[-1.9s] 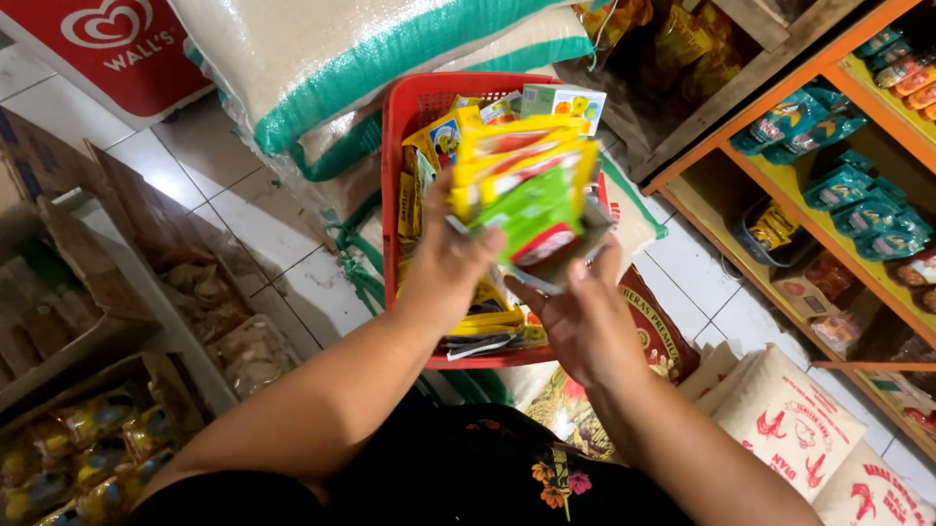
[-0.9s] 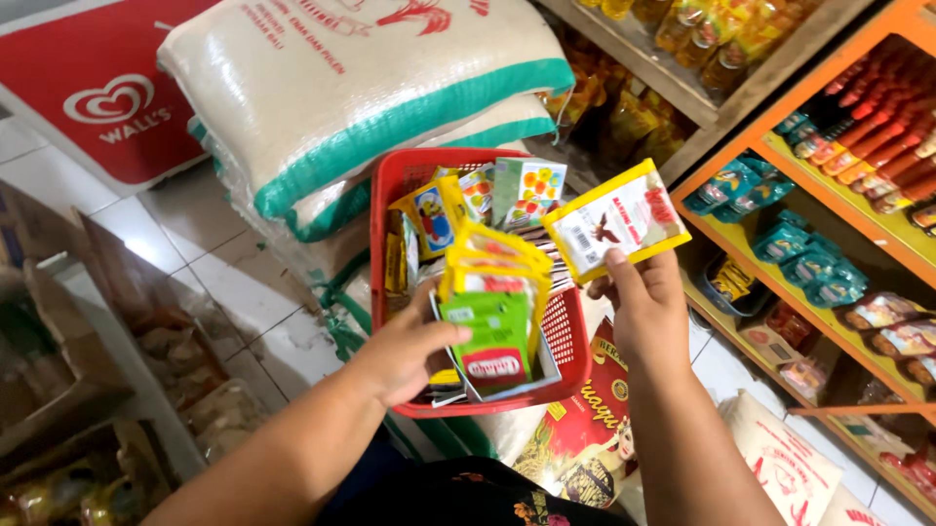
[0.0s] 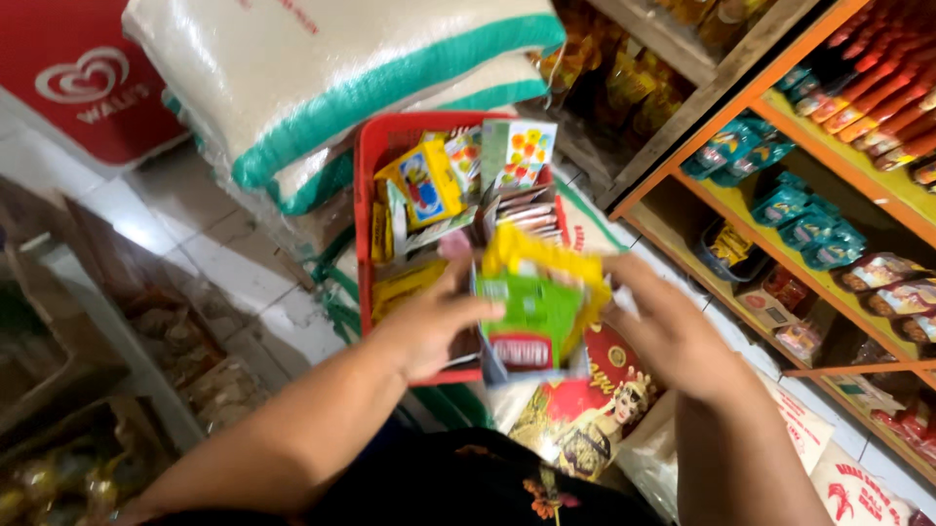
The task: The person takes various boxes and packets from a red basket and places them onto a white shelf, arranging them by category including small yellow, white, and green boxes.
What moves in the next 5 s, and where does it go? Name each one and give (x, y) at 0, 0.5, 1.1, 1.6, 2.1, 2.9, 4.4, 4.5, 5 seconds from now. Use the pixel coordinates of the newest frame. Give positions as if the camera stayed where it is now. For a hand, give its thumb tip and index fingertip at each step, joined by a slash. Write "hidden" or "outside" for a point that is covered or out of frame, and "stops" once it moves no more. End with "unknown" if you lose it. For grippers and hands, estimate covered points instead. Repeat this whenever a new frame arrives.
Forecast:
blue display box of yellow baking soda sachets: (535, 310) (403, 241) (297, 222) (301, 225) (298, 226) (437, 283) (531, 353) stops
green and red Ladaku sachets: (526, 324) (403, 256) (297, 230) (297, 231) (296, 230) (431, 302) (522, 379) (528, 393) (619, 352)
black jelly powder sachet: hidden hidden (454, 377) (454, 377) (441, 374) (561, 327) hidden hidden hidden
small bunch of yellow sachets: (444, 361) (444, 361) (444, 361) (450, 355) (431, 355) (445, 392) stops
left hand: (498, 309)/(503, 257) (372, 260)/(372, 212) (263, 250)/(268, 197) (263, 252)/(268, 199) (263, 250)/(265, 196) (396, 301)/(404, 244) (498, 385)/(501, 316) (503, 389)/(506, 318) (496, 367)/(503, 308)
right hand: (599, 313)/(583, 268) (533, 253)/(543, 211) (512, 344)/(515, 299) (530, 371)/(521, 359) (506, 374)/(492, 356) (627, 313)/(622, 304) (535, 396)/(549, 331) (546, 399)/(549, 359) (646, 357)/(654, 344)

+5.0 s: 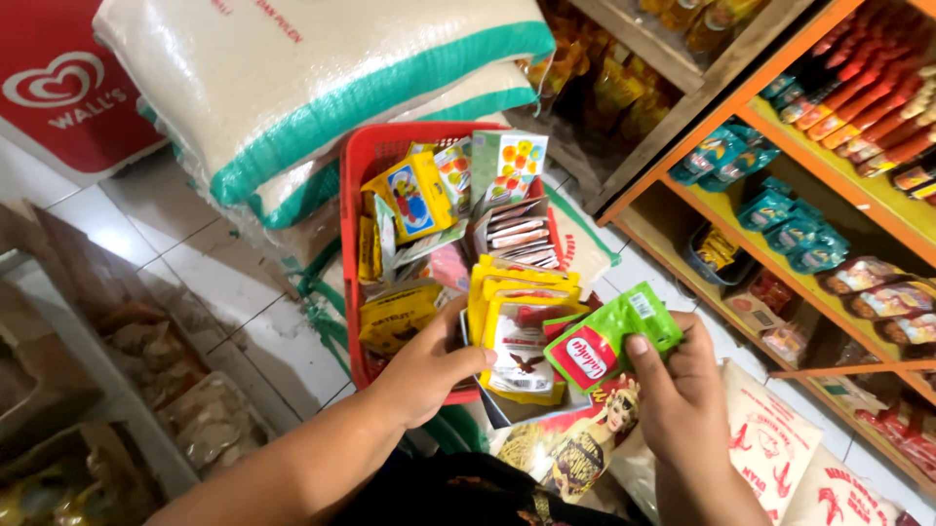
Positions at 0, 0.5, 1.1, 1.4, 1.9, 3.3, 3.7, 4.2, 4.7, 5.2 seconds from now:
blue display box of yellow baking soda sachets: (524, 343) (531, 331) (550, 335) (579, 328) (580, 327) outside outside outside outside outside
green and red Ladaku sachets: (611, 336) (634, 333) (669, 353) (685, 359) (695, 363) outside outside outside outside hidden
left hand: (489, 357)/(494, 299) (498, 336)/(501, 276) (510, 335)/(526, 282) (535, 332)/(540, 271) (544, 358)/(529, 299) outside outside outside outside outside
right hand: (638, 339)/(645, 326) (668, 333)/(679, 300) (699, 354)/(732, 315) (711, 361)/(750, 322) (704, 339)/(760, 290) outside outside outside outside outside

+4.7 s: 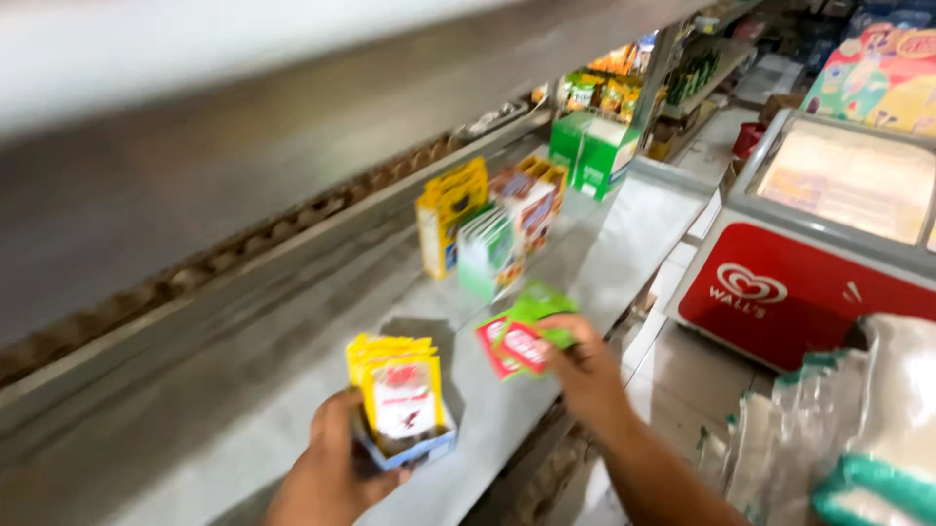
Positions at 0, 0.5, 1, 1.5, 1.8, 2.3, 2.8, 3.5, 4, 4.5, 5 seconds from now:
blue display box of yellow baking soda sachets: (401, 402) (421, 377) (438, 374) (484, 332) (474, 371) (452, 432) (346, 491) outside outside outside outside
left hand: (404, 472)/(355, 389) (377, 352)/(386, 359) (443, 363)/(389, 356) (505, 384)/(425, 300) (474, 436)/(414, 328) outside/(372, 389) outside/(233, 487) outside outside outside outside
right hand: (541, 343)/(543, 321) (731, 241)/(731, 240) (693, 298)/(695, 299) (600, 264)/(594, 225) (500, 406)/(503, 336) (470, 451)/(450, 398) (374, 516)/(318, 448) outside/(194, 515) outside outside outside

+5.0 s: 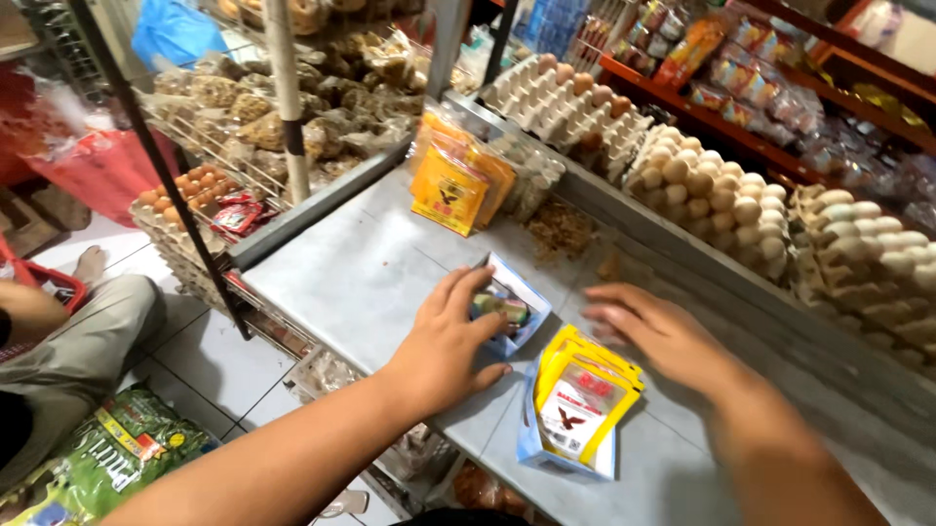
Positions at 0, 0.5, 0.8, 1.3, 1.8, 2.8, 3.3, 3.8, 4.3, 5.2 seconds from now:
blue display box of yellow baking soda sachets: (576, 409) (560, 390) (506, 346) (505, 231) (500, 206) hidden hidden hidden hidden hidden
small open blue box: (505, 307) (376, 210) (370, 185) (352, 174) (352, 174) hidden hidden hidden hidden hidden
left hand: (497, 369)/(509, 316) (371, 239)/(383, 221) (366, 200)/(366, 182) (418, 317)/(429, 275) (460, 306)/(486, 249) outside outside outside outside outside
right hand: (612, 316)/(592, 297) (592, 460)/(625, 339) (521, 416)/(563, 296) (506, 282)/(561, 201) (502, 287)/(576, 204) outside unknown

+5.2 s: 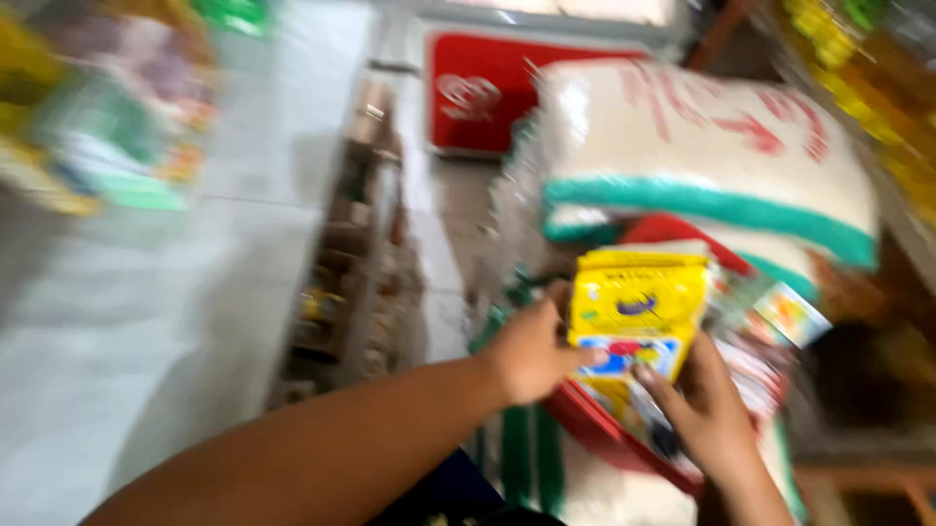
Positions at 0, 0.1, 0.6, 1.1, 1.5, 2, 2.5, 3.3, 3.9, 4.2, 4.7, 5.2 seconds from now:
full yellow Satelit agar box: (635, 314) (604, 319) (166, 312) (69, 251) (73, 247) (88, 253) (30, 202) stops
green Nutrijell display box: (117, 146) (117, 146) (117, 146) (165, 165) (177, 168) (185, 179) (168, 147) stops
near-empty yellow Satelit agar box: (670, 260) (670, 260) (670, 260) (670, 260) (670, 260) (670, 260) (670, 260) (655, 207) (650, 200) (730, 164) (721, 233) (736, 257)
single yellow Satelit agar sachet: hidden hidden hidden hidden hidden hidden hidden hidden hidden (636, 195) (626, 237) (629, 214)
left hand: (603, 360)/(588, 304) (569, 362)/(555, 294) (182, 377)/(102, 332) (88, 285)/(27, 279) (92, 284)/(31, 279) (99, 294)/(60, 286) (329, 316)/(266, 217) (528, 345)/(565, 287) (526, 352)/(554, 316) (532, 332)/(542, 255) (606, 260)/(593, 242) (591, 230)/(585, 187)
right hand: (642, 375)/(655, 329) (612, 378)/(623, 321) (310, 329)/(265, 278) (232, 220)/(209, 191) (218, 209)/(202, 191) (216, 215)/(196, 194) (417, 372)/(363, 349) (655, 253)/(687, 222) (650, 215)/(696, 191) (757, 177)/(773, 160) (750, 244)/(757, 237) (751, 292)/(746, 275)

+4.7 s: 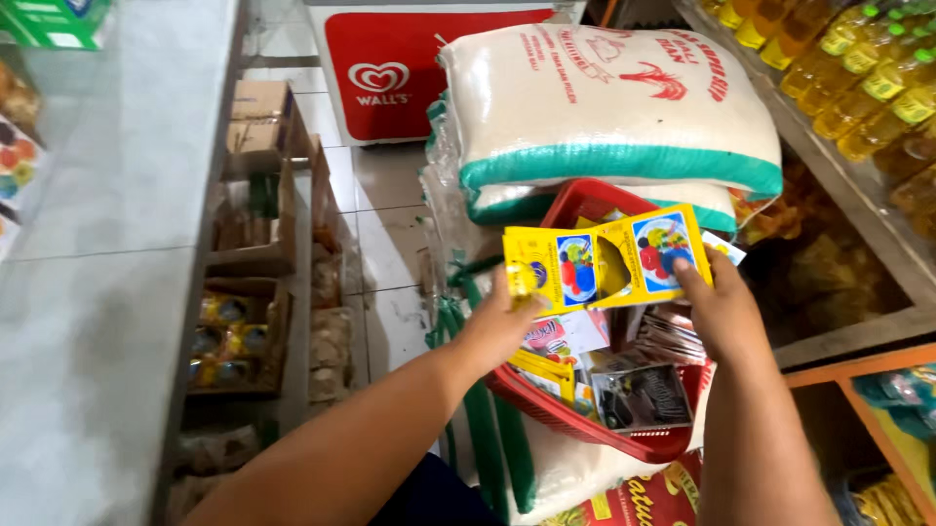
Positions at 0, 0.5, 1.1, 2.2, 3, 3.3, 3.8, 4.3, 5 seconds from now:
near-empty yellow Satelit agar box: (651, 256) (671, 292) (507, 305) (355, 411) outside outside outside outside outside
stack of yellow Satelit agar sachets: hidden hidden (572, 242) (638, 226) (58, 516) outside hidden outside outside
left hand: (539, 301)/(523, 279) (516, 283)/(501, 232) (466, 325)/(450, 280) (292, 424)/(304, 367) outside outside unknown
right hand: (681, 263)/(686, 249) (691, 324)/(684, 302) (543, 340)/(530, 304) (675, 231)/(674, 214) outside outside outside outside outside

